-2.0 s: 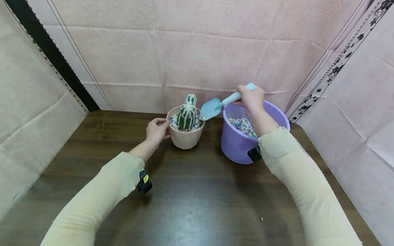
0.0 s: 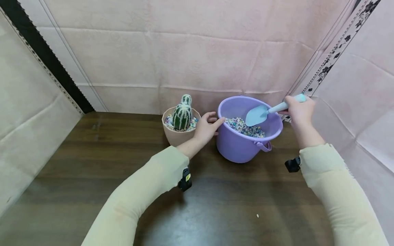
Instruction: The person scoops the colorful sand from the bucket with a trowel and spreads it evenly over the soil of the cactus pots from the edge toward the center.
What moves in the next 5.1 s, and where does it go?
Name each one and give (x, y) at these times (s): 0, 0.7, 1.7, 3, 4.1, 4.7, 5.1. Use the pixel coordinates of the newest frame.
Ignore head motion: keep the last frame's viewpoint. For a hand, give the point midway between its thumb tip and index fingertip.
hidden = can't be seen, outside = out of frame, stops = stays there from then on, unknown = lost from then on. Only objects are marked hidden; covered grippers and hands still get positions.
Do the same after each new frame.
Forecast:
light blue trowel: (270, 111) (251, 125) (249, 115) (259, 111) (263, 108) (262, 109) (259, 109)
left hand: (219, 115) (221, 114) (221, 114) (217, 117) (162, 124) stops
right hand: (286, 99) (259, 112) (270, 104) (281, 102) (287, 100) (285, 102) (282, 100)

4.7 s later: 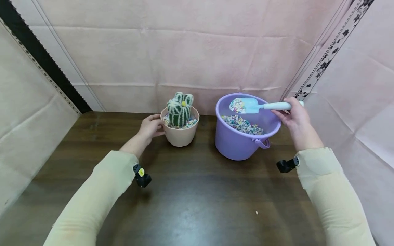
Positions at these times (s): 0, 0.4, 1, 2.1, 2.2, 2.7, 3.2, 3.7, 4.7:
light blue trowel: (260, 107) (258, 106) (239, 105) (219, 103) (219, 104) (217, 104) (214, 103) (213, 100) (209, 97)
right hand: (283, 99) (280, 97) (261, 97) (237, 90) (236, 91) (233, 92) (231, 91) (226, 88) (218, 87)

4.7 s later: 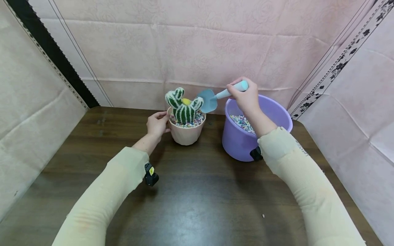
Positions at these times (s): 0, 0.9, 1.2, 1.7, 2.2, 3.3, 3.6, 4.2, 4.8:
light blue trowel: (219, 96) (262, 92) (273, 98) (275, 105) (263, 120) (257, 116) (259, 112) (265, 109) (268, 108)
left hand: (168, 113) (188, 117) (213, 118) (229, 112) (228, 110) (228, 110) (228, 110) (228, 110) (200, 117)
right hand: (228, 86) (287, 82) (298, 89) (297, 95) (271, 108) (277, 103) (281, 102) (290, 101) (293, 100)

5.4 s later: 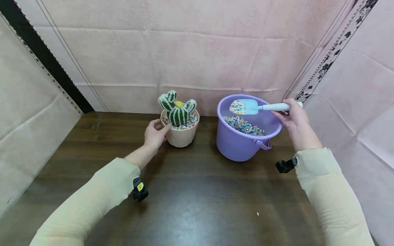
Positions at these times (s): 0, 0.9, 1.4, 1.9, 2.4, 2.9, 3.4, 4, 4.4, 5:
light blue trowel: (260, 107) (258, 107) (239, 104) (227, 103) (223, 101) (222, 101) (221, 100) (218, 99) (215, 98) (208, 95)
right hand: (283, 101) (279, 99) (260, 95) (245, 92) (241, 90) (240, 89) (240, 89) (235, 88) (233, 87) (219, 85)

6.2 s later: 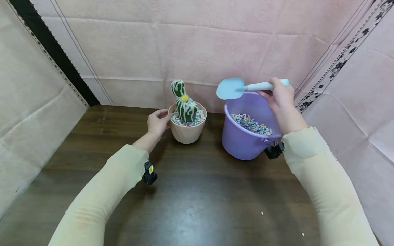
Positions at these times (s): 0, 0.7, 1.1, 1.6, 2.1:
light blue trowel: (246, 88) (274, 94) (279, 102) (278, 109) (270, 119)
right hand: (270, 78) (297, 85) (301, 92) (297, 98) (282, 104)

